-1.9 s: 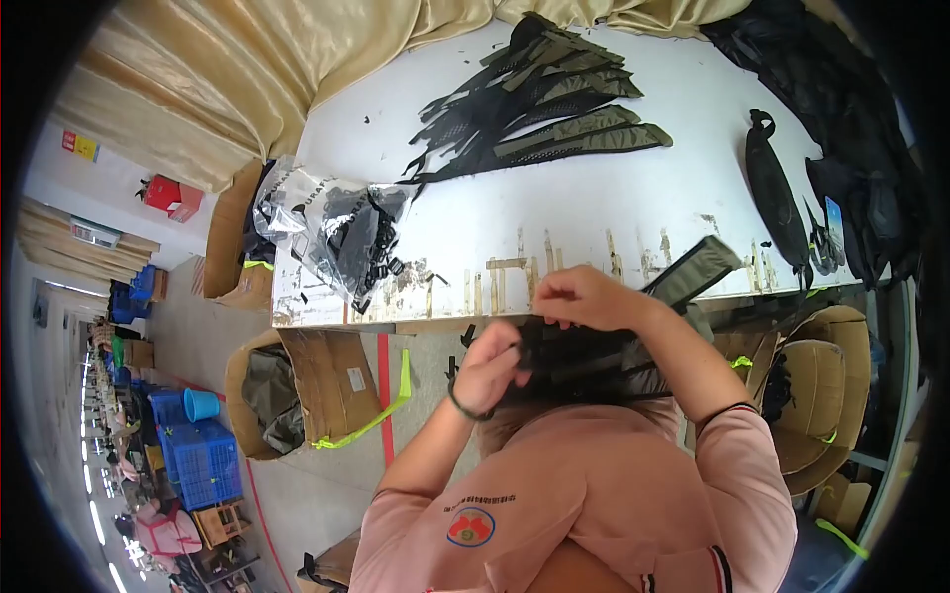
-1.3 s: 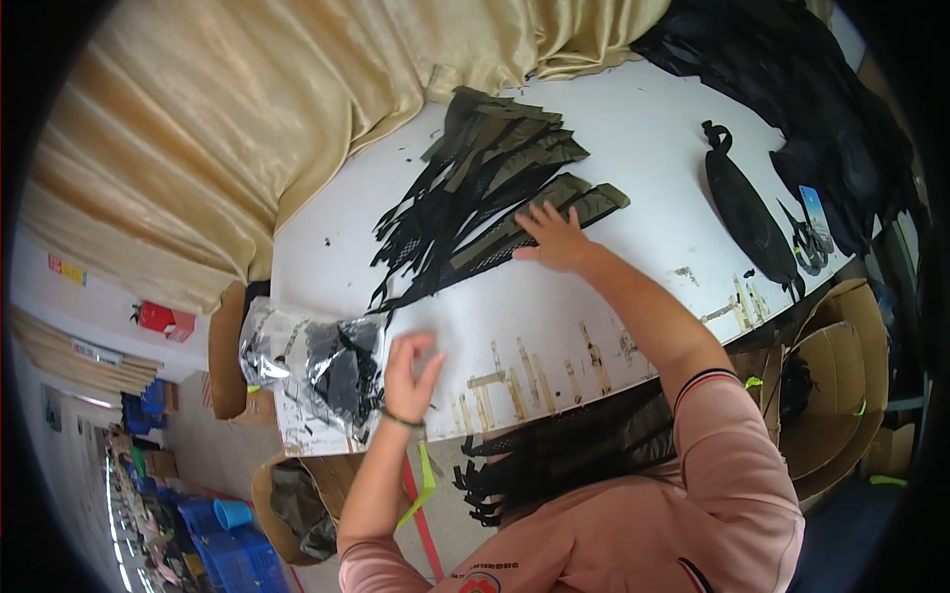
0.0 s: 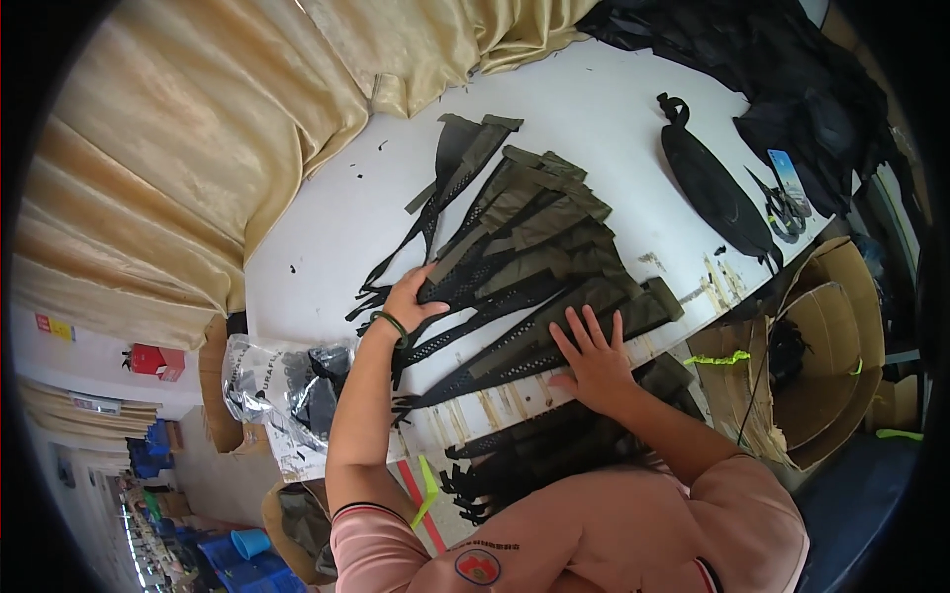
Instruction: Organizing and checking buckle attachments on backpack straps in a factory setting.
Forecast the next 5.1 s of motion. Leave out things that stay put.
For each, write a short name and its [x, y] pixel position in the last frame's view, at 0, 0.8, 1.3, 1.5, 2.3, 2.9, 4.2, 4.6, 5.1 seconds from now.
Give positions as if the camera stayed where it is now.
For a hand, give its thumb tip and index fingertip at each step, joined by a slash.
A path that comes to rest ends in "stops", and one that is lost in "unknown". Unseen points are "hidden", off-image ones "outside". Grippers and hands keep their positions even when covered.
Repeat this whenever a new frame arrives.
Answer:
olive and black mesh strap: [552, 350] [554, 362] [540, 389] [534, 393] [546, 407] [551, 401] [555, 437] [560, 447] [551, 453]
olive and black mesh strap: [546, 326] [549, 328] [539, 352] [534, 351] [530, 371] stops
pile of olive and black mesh straps: [512, 237] [488, 254] stops
black plastic buckle: hidden hidden hidden hidden [368, 410] [394, 411] [463, 432] stops
left hand: [450, 312]/[438, 264] [420, 397]/[413, 392] [429, 416]/[425, 407] [430, 428]/[432, 419] [376, 412]/[369, 410] [403, 412]/[398, 413] [463, 431]/[461, 414] [465, 432]/[466, 417] [457, 434]/[458, 429]
right hand: [555, 381]/[559, 328] [572, 354]/[571, 316] [514, 345]/[494, 337] [558, 330]/[532, 315] [465, 420]/[458, 413] [455, 413]/[451, 409] [483, 441]/[481, 436] [485, 442]/[484, 437] [480, 438]/[471, 440]

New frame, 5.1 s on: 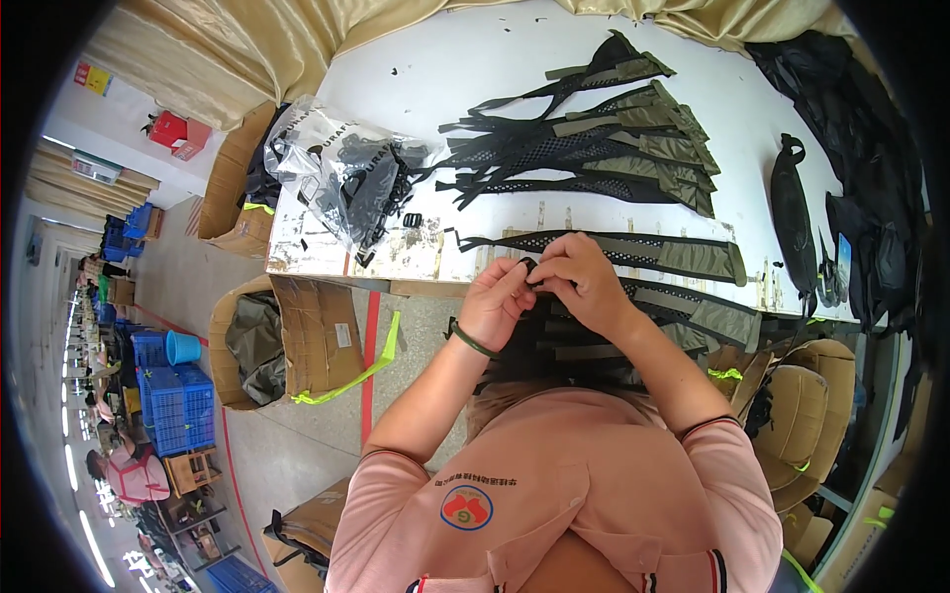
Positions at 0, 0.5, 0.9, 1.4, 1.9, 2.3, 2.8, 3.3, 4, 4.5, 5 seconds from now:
olive and black mesh strap: [656, 299] [644, 312] [644, 316] [653, 320] [655, 321] [650, 319] [646, 320] hidden hidden hidden hidden
olive and black mesh strap: [615, 249] [615, 249] [615, 249] [615, 249] [615, 249] [615, 249] [615, 249] [616, 260] [633, 265] [640, 265] [649, 274]
black plastic buckle: [413, 219] [413, 219] [413, 219] [413, 219] [413, 219] [413, 219] [413, 219] [413, 219] [413, 219] [413, 220] [504, 260]
left hand: [518, 269]/[521, 266] [533, 277]/[528, 275] [547, 302]/[540, 280] [526, 328]/[523, 316] [524, 331]/[530, 323] [519, 338]/[525, 331] [509, 343]/[511, 334] [490, 276]/[485, 241] [501, 276]/[496, 277] [422, 229]/[411, 213] [505, 261]/[497, 250]
right hand: [547, 280]/[541, 276] [542, 296]/[553, 280] [551, 276]/[556, 268] [540, 280]/[542, 287] [533, 312]/[532, 314] [532, 304]/[527, 304] [521, 310]/[520, 309] [599, 278]/[608, 233] [526, 276]/[519, 260] [518, 275]/[516, 271] [520, 269]/[517, 276]

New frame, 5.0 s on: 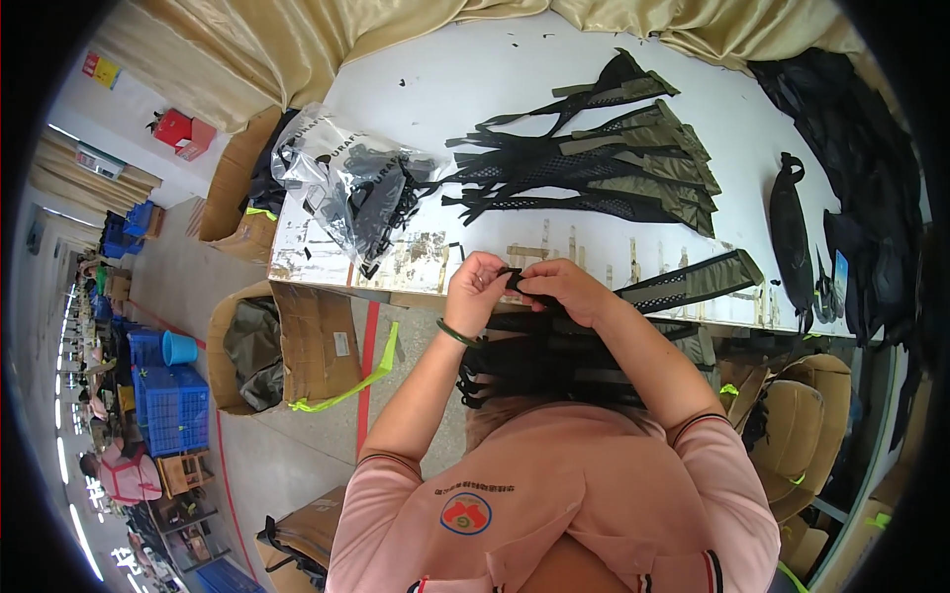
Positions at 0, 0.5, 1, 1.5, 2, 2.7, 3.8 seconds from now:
olive and black mesh strap: [650, 294] [649, 297] [647, 301] [647, 297] [661, 310] [657, 295] [649, 283]
black plastic buckle: [509, 277] [519, 279] [526, 278] [528, 276] [530, 290] hidden hidden
left hand: [509, 277]/[502, 266] [515, 294]/[512, 279] [515, 292]/[514, 282] [518, 292]/[518, 282] [535, 289]/[532, 284] [552, 281]/[548, 281] [556, 321]/[558, 310]
right hand: [524, 286]/[521, 293] [530, 286]/[525, 291] [533, 285]/[528, 289] [533, 284]/[529, 287] [558, 295]/[548, 282] [561, 306]/[571, 289] [563, 293]/[564, 294]

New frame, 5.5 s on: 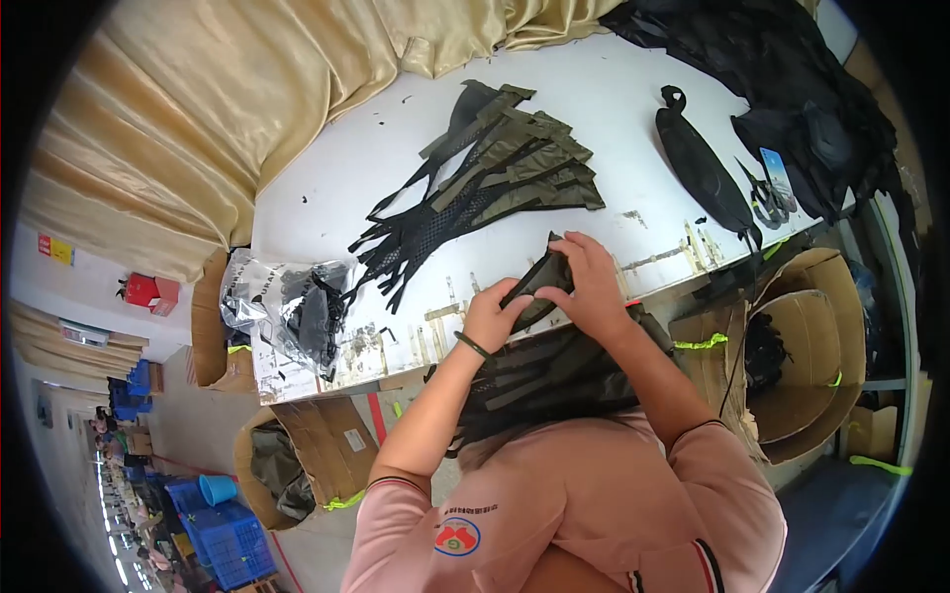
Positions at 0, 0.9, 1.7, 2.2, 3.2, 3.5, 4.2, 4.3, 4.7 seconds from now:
olive and black mesh strap: [534, 294] [543, 355] [545, 362] [518, 357] [522, 343] [554, 303] [549, 292] stops
olive and black mesh strap: hidden hidden hidden hidden hidden hidden [494, 223] [497, 250] [508, 277]
left hand: [531, 305]/[528, 292] [552, 340]/[543, 335] [543, 363]/[540, 359] [518, 338]/[521, 329] [538, 332]/[540, 331] [496, 371]/[501, 352] [503, 280]/[495, 256] [504, 266]/[496, 233] [560, 272]/[553, 266]
right hand: [559, 272]/[564, 254] [565, 322]/[563, 313] [559, 337]/[563, 340] [547, 362]/[541, 363] [562, 328]/[567, 322] [657, 244]/[660, 247] [541, 219]/[546, 194] [545, 261]/[546, 228] [570, 275]/[577, 247]

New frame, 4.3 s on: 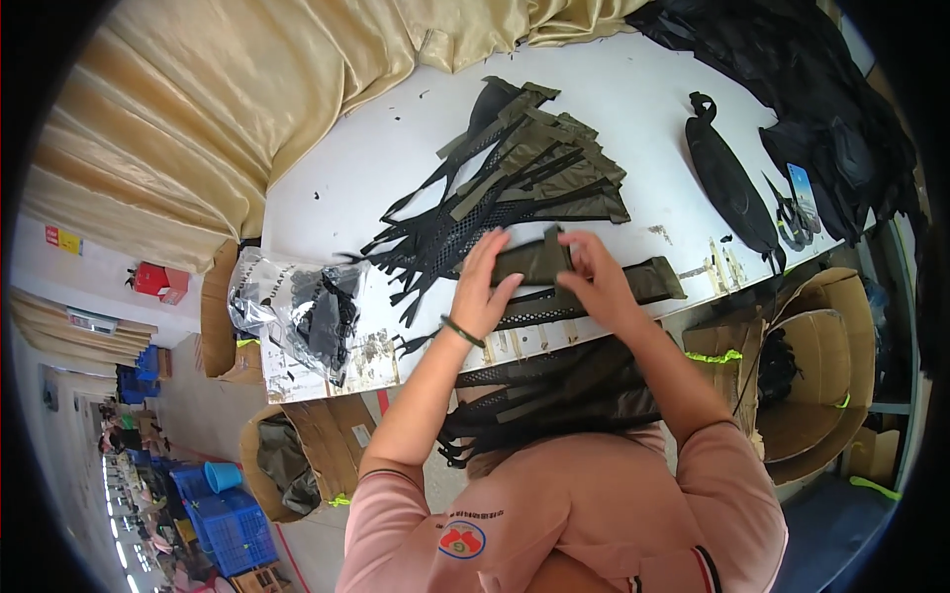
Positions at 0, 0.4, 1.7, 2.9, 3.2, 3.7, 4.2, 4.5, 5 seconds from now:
olive and black mesh strap: [512, 264] [521, 293] [534, 302] [547, 287] [553, 285] [564, 282] stops
olive and black mesh strap: hidden hidden hidden [520, 232] [559, 281] [564, 342] [504, 331] [473, 340] [404, 334]
bundle of buckled olive and black straps: [552, 393] [552, 393] [552, 393] [552, 393] [552, 393] [552, 393] [552, 393] [553, 403] [553, 422]
left hand: [519, 281]/[511, 246] [577, 290]/[570, 284] [583, 302]/[580, 290] [504, 268]/[487, 256] [527, 342]/[508, 326] [568, 337]/[568, 326] [505, 313]/[498, 317] [472, 318]/[464, 324] [392, 320]/[388, 317]
right hand: [562, 277]/[565, 242] [588, 294]/[596, 267] [611, 287]/[617, 279] [637, 262]/[649, 246] [626, 224]/[610, 215] [586, 318]/[592, 296] [578, 402]/[569, 365] [571, 433]/[532, 369] [580, 432]/[564, 405]

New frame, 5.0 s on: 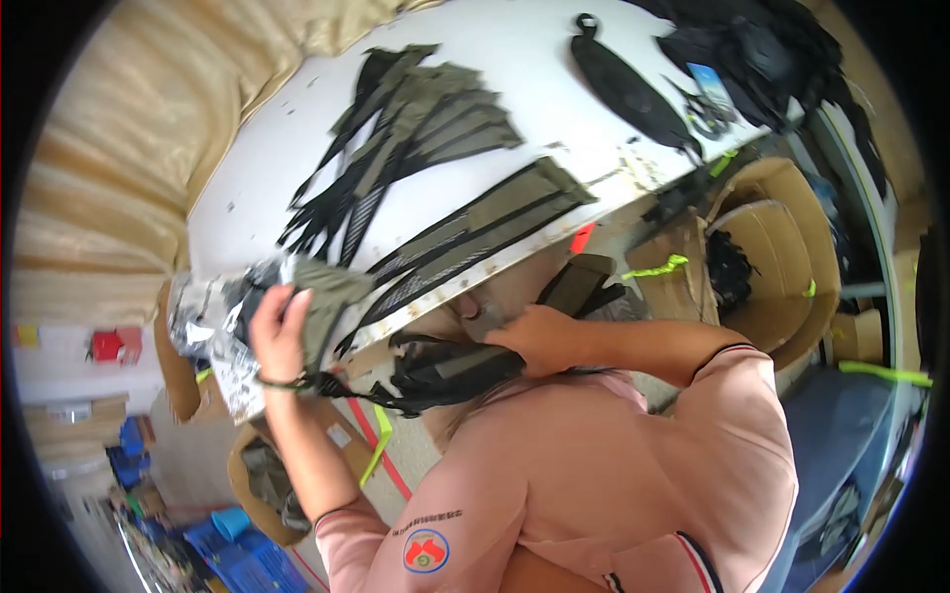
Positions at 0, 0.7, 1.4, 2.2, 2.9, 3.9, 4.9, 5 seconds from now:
olive and black mesh strap: [319, 308] [409, 293] [493, 312] [457, 329] [446, 339] [444, 333] [447, 234] [446, 233]
bundle of buckled olive and black straps: [490, 359] [804, 251] hidden hidden hidden hidden hidden hidden
left hand: [303, 297]/[300, 296] [426, 266]/[420, 263] [520, 270]/[512, 271] [462, 314]/[450, 314] [437, 305]/[445, 293] [432, 289]/[446, 294] [371, 220]/[347, 215] [376, 216]/[357, 210]
right hand: [527, 365]/[502, 342] [822, 236]/[823, 241] [524, 279]/[515, 241] [463, 284]/[469, 288] [470, 320]/[452, 323] [471, 293]/[469, 286] [554, 177]/[560, 158] [531, 190]/[529, 181]

